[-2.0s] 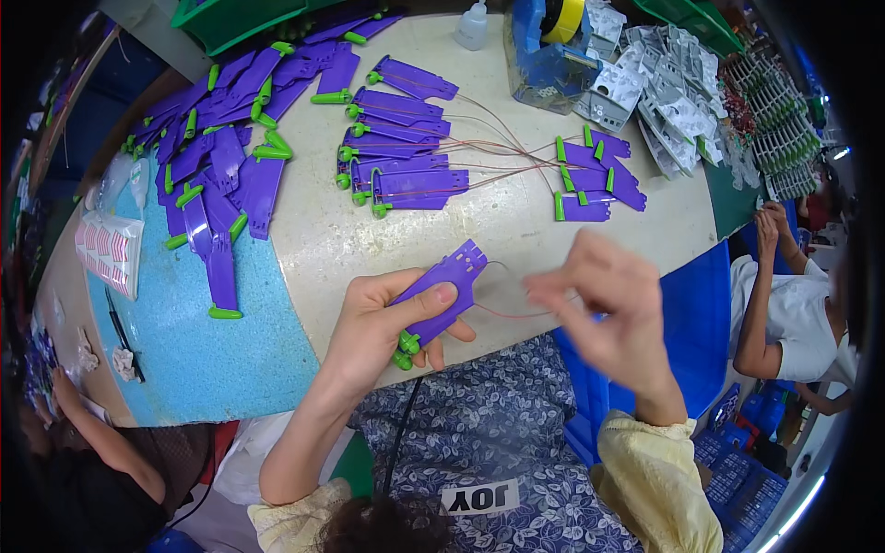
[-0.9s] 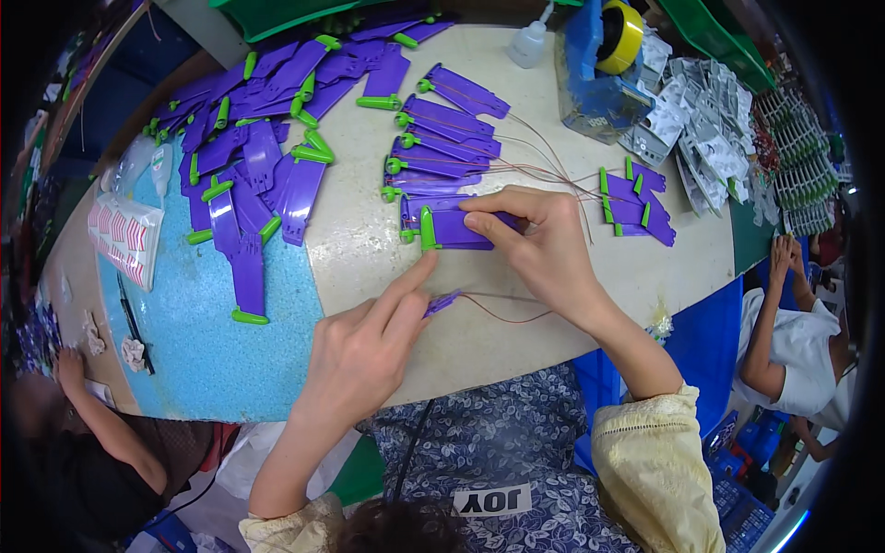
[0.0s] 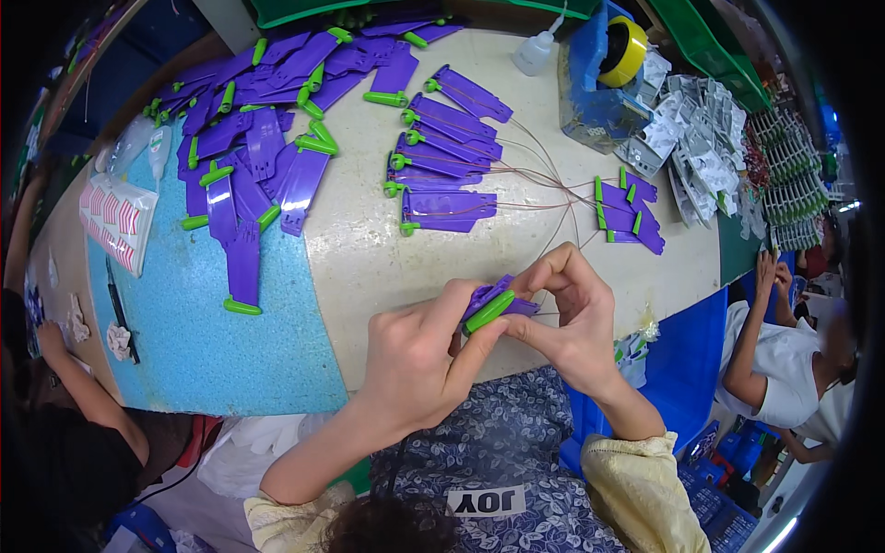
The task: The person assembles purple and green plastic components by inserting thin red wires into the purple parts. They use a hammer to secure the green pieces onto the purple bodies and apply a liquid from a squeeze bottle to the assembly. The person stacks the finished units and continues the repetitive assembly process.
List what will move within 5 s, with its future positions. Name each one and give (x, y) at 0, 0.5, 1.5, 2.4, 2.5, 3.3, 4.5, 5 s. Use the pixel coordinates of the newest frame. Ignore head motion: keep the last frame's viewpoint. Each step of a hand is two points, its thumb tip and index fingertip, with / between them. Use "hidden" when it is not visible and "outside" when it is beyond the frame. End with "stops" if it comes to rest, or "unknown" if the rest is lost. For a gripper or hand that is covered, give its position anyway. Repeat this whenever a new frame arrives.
bunch of wired purple and green fins: (477, 299) (485, 313) (399, 290) (415, 272) (437, 263) (486, 300) (414, 344) (440, 320)
purple cover with green tip: hidden hidden (620, 237) (469, 269) (472, 273) (485, 295) hidden hidden
purple cover with green tip: hidden hidden hidden hidden hidden hidden (642, 226) (448, 268)
purple fin base with red wire: (448, 210) (448, 210) (448, 210) (462, 258) (467, 264) (491, 291) hidden hidden
purple fin base with red wire: hidden hidden (424, 176) (424, 176) (424, 176) (424, 176) (424, 176) (449, 279)
left hand: (495, 325)/(482, 290) (486, 332)/(496, 297) (404, 304)/(404, 279) (418, 283)/(406, 247) (439, 285)/(428, 246) (493, 316)/(491, 288) (417, 351)/(407, 337) (427, 341)/(413, 329)
right hand: (496, 322)/(527, 285) (532, 316)/(541, 295) (644, 261)/(654, 247) (453, 277)/(481, 237) (455, 282)/(485, 240) (520, 299)/(531, 272) (638, 233)/(646, 216) (456, 267)/(450, 244)

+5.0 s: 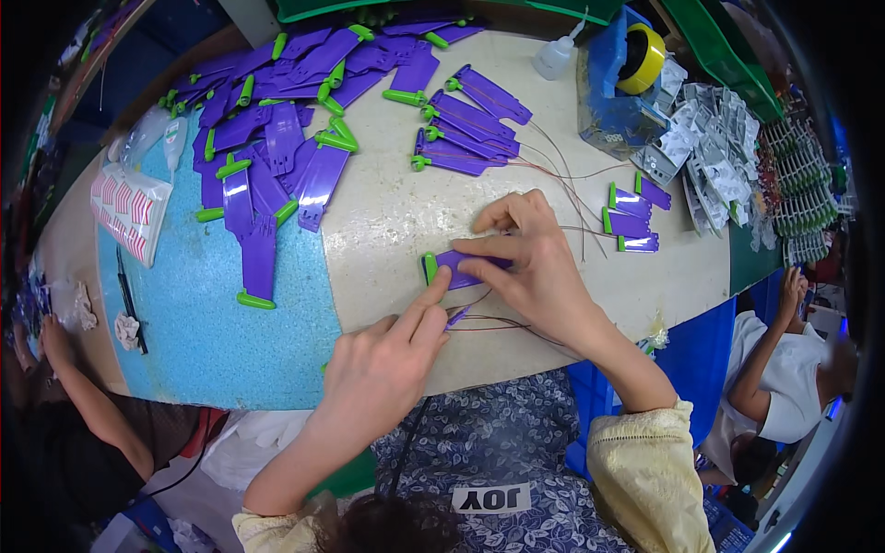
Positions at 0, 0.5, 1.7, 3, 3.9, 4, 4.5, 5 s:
bunch of wired purple and green fins: (454, 319) (436, 301) (476, 317) (420, 308) (457, 271) (457, 279) (471, 351) (467, 338)
purple cover with green tip: (463, 268) (493, 292) (483, 315) hidden hidden hidden hidden hidden
purple cover with green tip: hidden hidden hidden (637, 253) (469, 227) (468, 232) (482, 269) (488, 266)
purple fin base with red wire: (463, 279) (490, 285) hidden hidden hidden hidden hidden hidden
purple fin base with red wire: (454, 158) (454, 158) (454, 158) (454, 158) (459, 235) (459, 244) (480, 283) (490, 273)
left hand: (439, 340)/(426, 328) (466, 317)/(453, 270) (500, 307)/(500, 312) (434, 308)/(427, 286) (435, 295)/(428, 275) (438, 306)/(434, 282) (446, 369)/(450, 346) (430, 364)/(442, 339)
right hand: (471, 267)/(466, 244) (482, 306)/(500, 290) (600, 257)/(605, 250) (637, 227)/(640, 202) (463, 237)/(464, 214) (462, 242)/(465, 220) (492, 267)/(488, 243) (487, 257)/(484, 245)

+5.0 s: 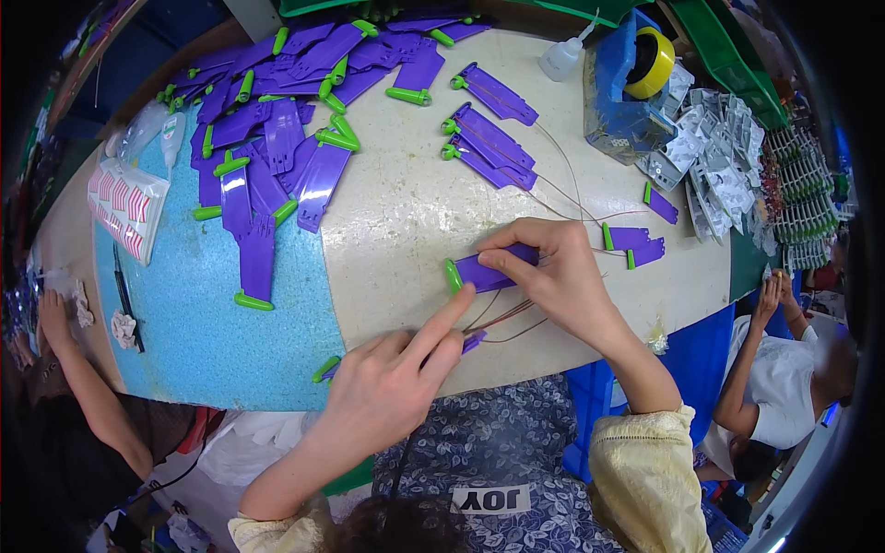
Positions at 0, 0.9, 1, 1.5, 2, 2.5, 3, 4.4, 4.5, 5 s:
bunch of wired purple and green fins: (467, 343) (459, 324) (486, 325) (459, 340) (465, 311) (447, 325) (431, 275) (479, 312) (486, 326) (468, 327)
purple cover with green tip: (489, 270) (509, 319) (502, 328) (473, 323) hidden hidden hidden hidden hidden hidden
purple cover with green tip: (626, 238) (626, 238) (626, 238) (626, 238) (628, 242) (497, 248) (482, 227) (492, 322) (499, 320) (481, 311)
purple fin base with red wire: (491, 278) (518, 335) (512, 342) hidden hidden hidden hidden hidden hidden hidden
purple fin base with red wire: hidden (485, 165) (485, 165) (485, 165) (493, 240) (462, 236) (483, 233) (493, 318) (502, 318) hidden
left hand: (430, 368)/(442, 344) (494, 337)/(484, 299) (504, 342)/(496, 308) (492, 310)/(489, 319) (465, 320)/(461, 299) (439, 340)/(433, 321) (427, 290)/(420, 268) (487, 335)/(485, 301) (509, 335)/(507, 307) (499, 301)/(492, 315)
right hand: (489, 261)/(486, 249) (534, 316)/(540, 302) (535, 321)/(543, 300) (529, 361)/(529, 354) (628, 243)/(635, 213) (531, 243)/(527, 231) (473, 241)/(475, 217) (525, 312)/(536, 294) (527, 313)/(538, 291) (520, 391)/(518, 384)

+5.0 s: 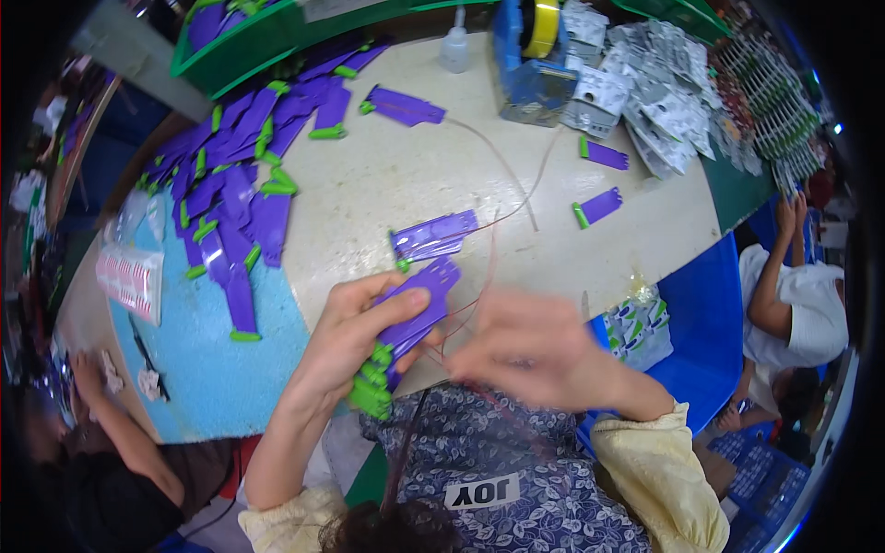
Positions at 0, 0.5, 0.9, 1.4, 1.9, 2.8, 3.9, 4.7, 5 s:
bunch of wired purple and green fins: (408, 321) (385, 345) (309, 341) (276, 447) (254, 416) (377, 320) (405, 267) (395, 308) (398, 287)
purple cover with green tip: (599, 207) (482, 236) (426, 244) (371, 255) (371, 255) (433, 218) (430, 263) (406, 297) hidden
purple fin base with red wire: (433, 236) (433, 236) (433, 236) (433, 236) (433, 236) (433, 236) (445, 258) hidden hidden
crumpled white rag: (149, 383) (149, 383) (149, 383) (148, 387) (209, 404) (169, 223) stops
left hand: (427, 291)/(433, 305) (396, 352)/(389, 336) (413, 330)/(400, 309) (255, 443)/(270, 437) (218, 399)/(226, 384) (367, 339)/(362, 320) (416, 281)/(397, 238) (424, 287)/(422, 302) (409, 291)/(391, 287)
right hand: (467, 371)/(459, 364) (500, 230)/(493, 217) (432, 232)/(429, 227) (160, 398)/(139, 400) (226, 407)/(208, 408) (443, 241)/(427, 208) (417, 285)/(443, 241) (470, 314)/(459, 293) (415, 118)/(428, 67)

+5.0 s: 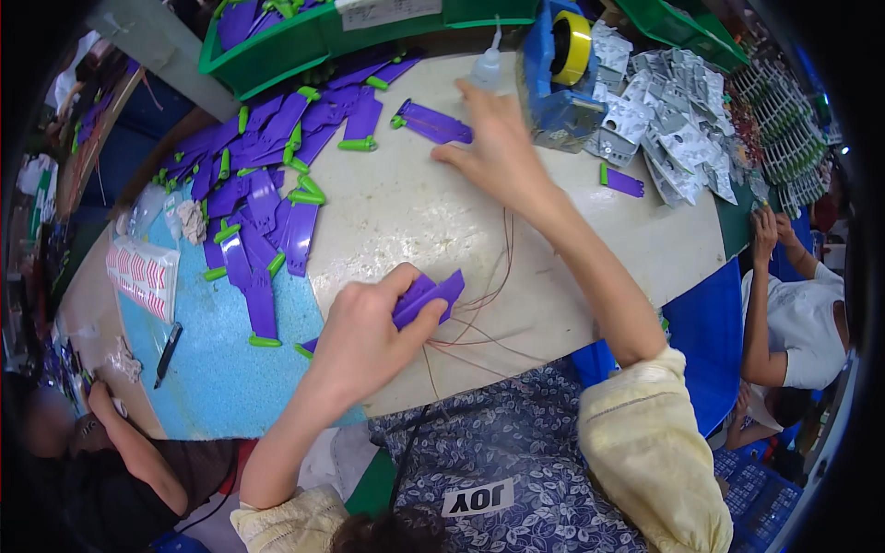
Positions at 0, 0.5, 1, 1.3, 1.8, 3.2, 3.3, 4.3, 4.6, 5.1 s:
bunch of wired purple and green fins: (422, 301) (447, 278) (327, 316) (329, 305) (394, 256) (394, 256) (394, 256) (411, 273) (389, 309) (383, 286)
purple cover with green tip: (622, 182) (611, 193) (469, 226) (465, 223) (572, 264) (518, 301) (517, 302) hidden hidden hidden
purple fin base with red wire: (434, 124) (472, 226) (472, 237) (466, 232) (571, 261) hidden hidden hidden hidden hidden
left hand: (436, 307)/(417, 302) (459, 283)/(444, 271) (442, 315)/(432, 301) (446, 301)/(435, 280) (534, 290)/(529, 242) (521, 299)/(519, 300) (522, 301)/(520, 302) (385, 325)/(363, 267) (382, 336)/(360, 294) (409, 323)/(306, 229)
right hand: (446, 138)/(462, 88) (620, 207)/(622, 190) (476, 220)/(471, 208) (468, 229)/(466, 208) (552, 270)/(580, 245) (576, 155)/(583, 140) (574, 140)/(580, 126) (462, 277)/(430, 214) (427, 306)/(365, 275) (451, 311)/(399, 243)

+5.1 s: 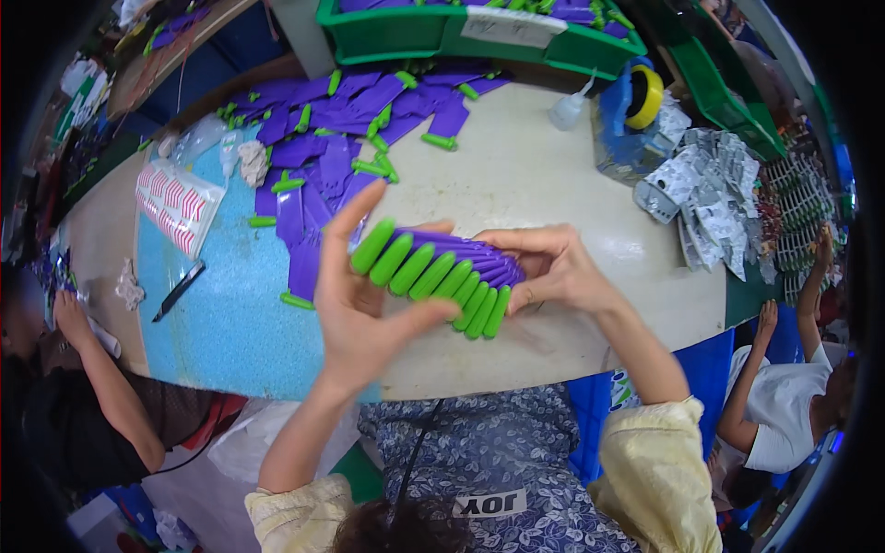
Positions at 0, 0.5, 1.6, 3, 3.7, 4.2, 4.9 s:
bunch of wired purple and green fins: (440, 274) (475, 275) (246, 172) hidden hidden hidden hidden
assembled purple and green fin: hidden hidden (536, 275) (520, 270) (502, 280) (476, 246) (526, 285)
assembled purple and green fin: hidden hidden (550, 252) (540, 256) (540, 268) (542, 246) (535, 270)
soft-faced hammer: hidden hidden hidden (589, 250) (572, 253) (625, 237) (625, 237)
left hand: (471, 311)/(400, 199) (523, 303)/(490, 244) (257, 116)/(250, 100) (559, 357)/(558, 284) (544, 363)/(532, 297) (464, 273)/(459, 243) (536, 291)/(532, 263)
right hand: (501, 311)/(468, 239) (530, 301)/(544, 208) (534, 251)/(549, 231) (580, 270)/(593, 281) (565, 270)/(583, 273) (536, 261)/(555, 230) (555, 302)/(576, 260)

